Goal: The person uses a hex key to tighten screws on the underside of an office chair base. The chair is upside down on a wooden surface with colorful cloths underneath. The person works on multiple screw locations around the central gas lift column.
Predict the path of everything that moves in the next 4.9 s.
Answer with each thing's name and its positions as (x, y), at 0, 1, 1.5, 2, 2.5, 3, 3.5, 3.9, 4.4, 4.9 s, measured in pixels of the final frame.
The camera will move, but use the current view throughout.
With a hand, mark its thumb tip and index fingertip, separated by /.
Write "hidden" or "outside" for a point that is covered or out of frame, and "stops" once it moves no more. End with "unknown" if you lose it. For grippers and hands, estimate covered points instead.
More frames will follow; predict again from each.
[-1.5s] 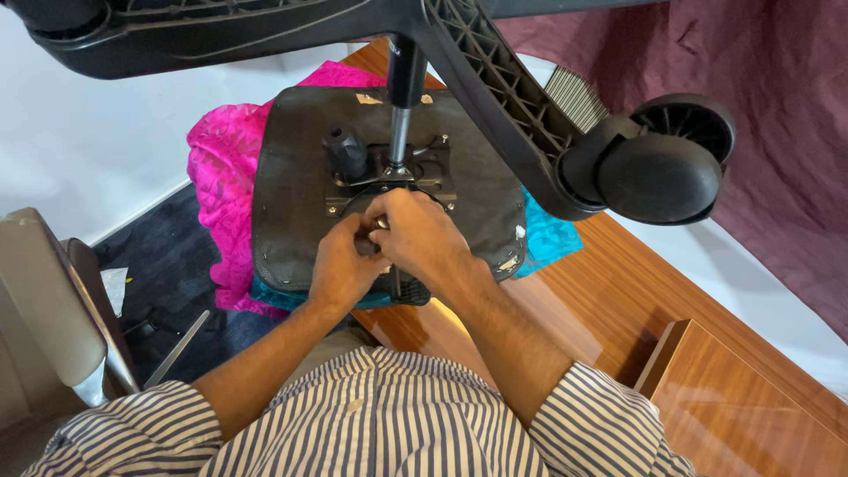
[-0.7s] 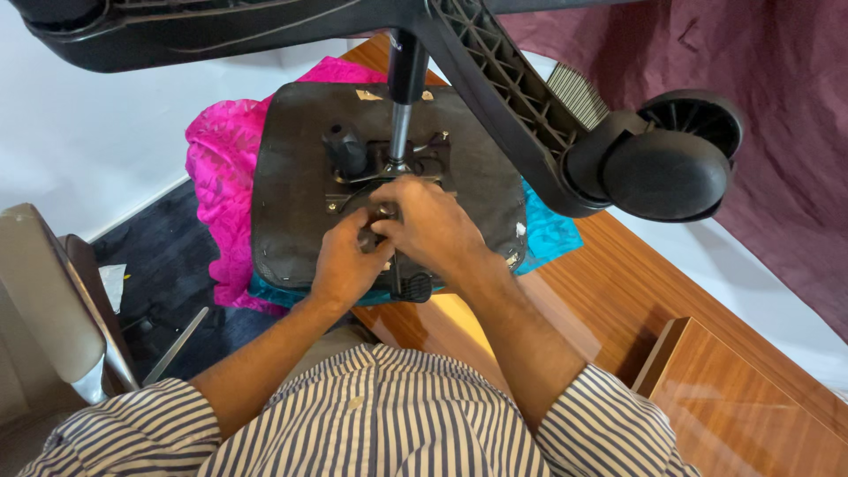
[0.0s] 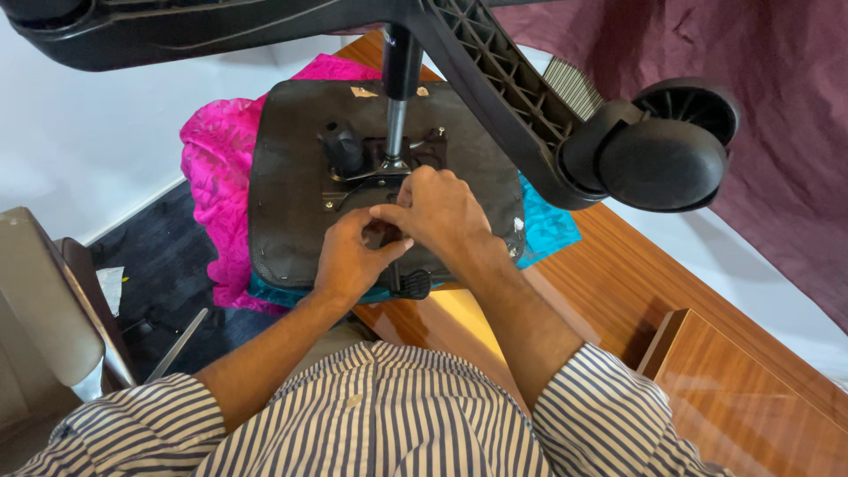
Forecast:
right hand: (387, 217)/(412, 215) (372, 231)/(363, 220) (375, 232)/(377, 214) (376, 216)/(400, 216) (380, 212)/(405, 212) (376, 224)/(386, 194) (390, 221)/(407, 214) (378, 222)/(395, 204) (379, 223)/(411, 230) (398, 255)/(405, 236)

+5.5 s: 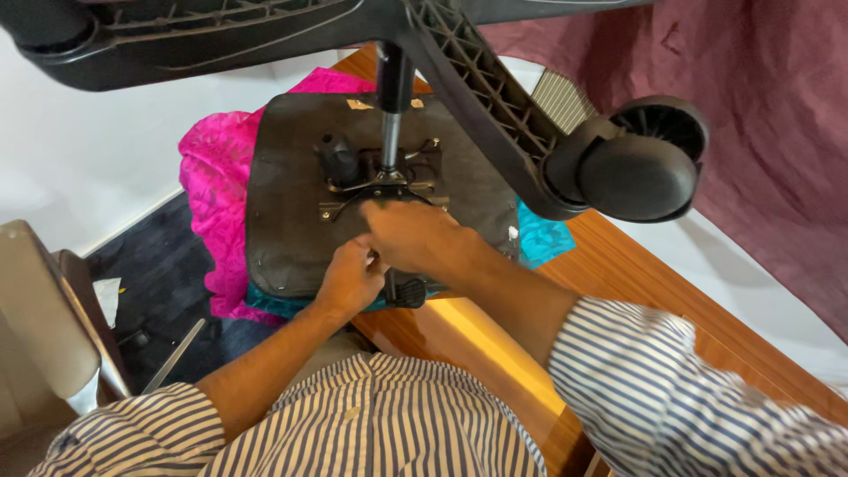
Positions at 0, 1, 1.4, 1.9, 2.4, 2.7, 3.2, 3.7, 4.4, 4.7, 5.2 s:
left hand: (389, 259)/(391, 248) (386, 257)/(383, 241) (394, 253)/(389, 246) (393, 245)/(387, 229) (399, 254)/(382, 232) (398, 254)/(392, 233) (391, 254)/(374, 227) (396, 249)/(385, 217) (390, 252)/(380, 223) (393, 254)/(382, 231) (394, 265)/(394, 245)
right hand: (364, 245)/(380, 225) (364, 252)/(371, 232) (373, 241)/(402, 235) (367, 254)/(365, 235) (373, 240)/(377, 226) (375, 251)/(366, 241) (368, 243)/(388, 231) (370, 252)/(375, 231) (375, 241)/(397, 225) (369, 241)/(389, 231) (363, 226)/(389, 227)

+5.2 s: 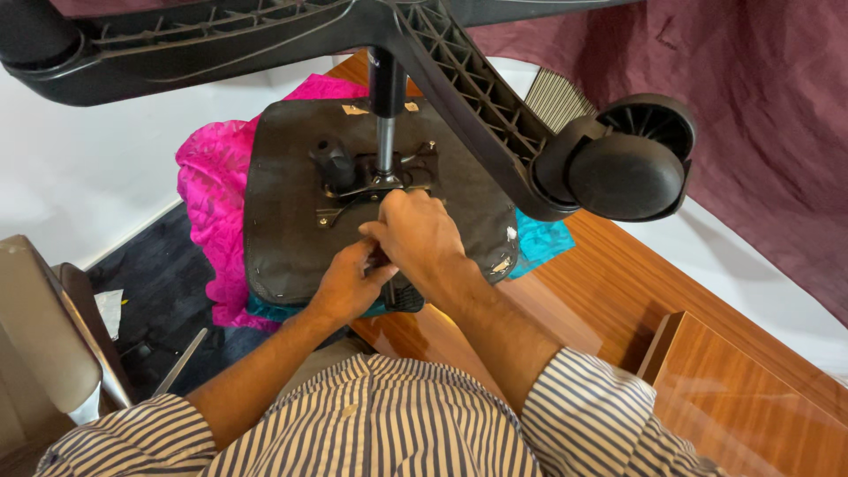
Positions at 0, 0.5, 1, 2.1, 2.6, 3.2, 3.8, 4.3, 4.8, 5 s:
small dark hand tool with metal tip: (376, 256) (364, 255) (356, 241) (361, 246) (363, 250) (367, 244) (366, 243) (365, 248) (370, 250) (369, 240)
left hand: (395, 267)/(394, 248) (390, 262)/(391, 235) (382, 251)/(368, 231) (383, 260)/(374, 236) (388, 259)/(381, 229) (390, 259)/(376, 233) (389, 258)/(378, 227) (390, 263)/(377, 237) (392, 257)/(380, 238) (386, 250)/(378, 231)
right hand: (362, 228)/(388, 229) (381, 243)/(383, 234) (362, 232)/(368, 219) (370, 235)/(385, 226) (375, 245)/(363, 228) (372, 235)/(388, 215) (376, 237)/(360, 211) (368, 245)/(354, 234) (368, 237)/(391, 230) (363, 248)/(364, 222)

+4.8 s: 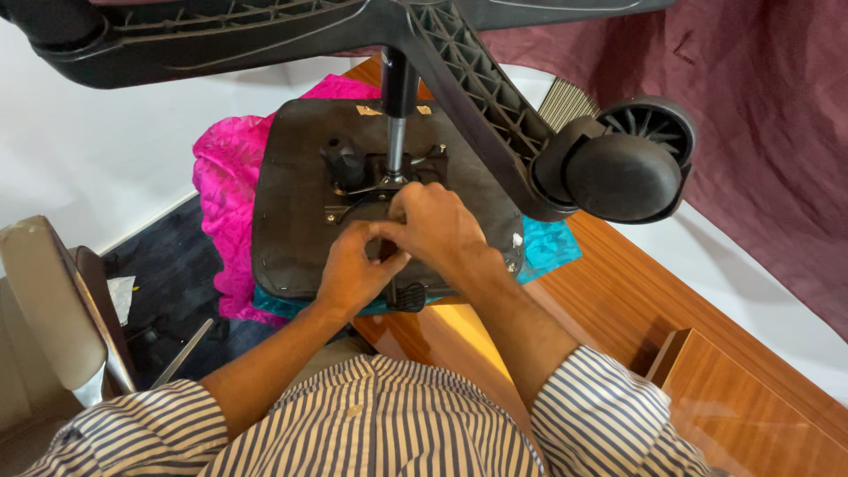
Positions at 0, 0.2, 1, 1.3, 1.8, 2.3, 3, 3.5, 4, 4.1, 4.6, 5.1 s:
left hand: (404, 255)/(393, 235) (399, 248)/(391, 228) (399, 253)/(390, 224) (397, 261)/(387, 243) (403, 257)/(396, 210) (406, 269)/(397, 237) (410, 266)/(404, 232) (406, 264)/(403, 235) (409, 268)/(401, 232) (412, 268)/(403, 241) (402, 264)/(399, 228) (405, 259)/(398, 237)
right hand: (381, 233)/(404, 227) (377, 244)/(379, 218) (369, 238)/(367, 219) (379, 222)/(400, 227) (382, 246)/(370, 232) (383, 255)/(389, 235) (396, 252)/(388, 223) (386, 241)/(395, 225) (390, 231)/(403, 217) (385, 233)/(414, 232) (396, 244)/(399, 229) (374, 237)/(409, 235)

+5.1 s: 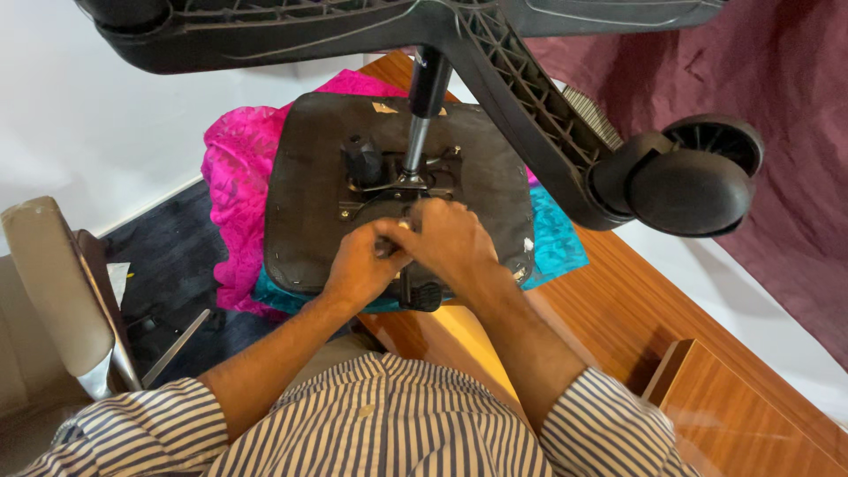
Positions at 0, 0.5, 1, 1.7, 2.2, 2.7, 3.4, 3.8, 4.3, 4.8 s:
left hand: (412, 254)/(406, 232) (406, 241)/(393, 206) (398, 248)/(400, 222) (409, 262)/(397, 232) (414, 258)/(411, 238) (419, 255)/(416, 215) (407, 252)/(404, 222) (413, 256)/(413, 225) (416, 259)/(409, 225) (409, 256)/(404, 219)
right hand: (385, 231)/(419, 230) (389, 229)/(386, 204) (395, 234)/(407, 204) (391, 235)/(411, 227) (397, 236)/(416, 229) (394, 241)/(384, 221) (388, 244)/(381, 214) (394, 239)/(387, 218) (395, 236)/(407, 222) (392, 248)/(400, 223)

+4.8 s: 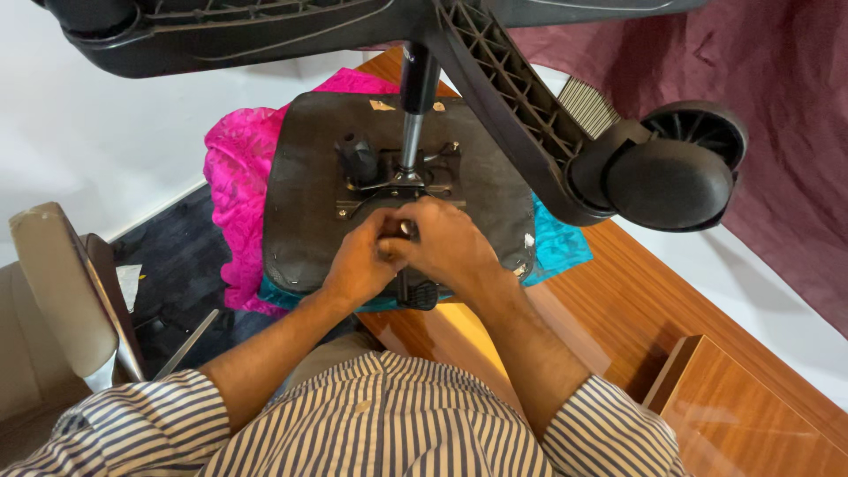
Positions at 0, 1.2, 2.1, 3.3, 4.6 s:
left hand: (409, 256)/(404, 219) (413, 257)/(404, 201) (416, 262)/(417, 238) (409, 255)/(401, 235) (407, 256)/(405, 240)
right hand: (390, 249)/(399, 224) (388, 240)/(386, 226) (403, 259)/(387, 234) (388, 231)/(403, 228) (387, 238)/(385, 227)

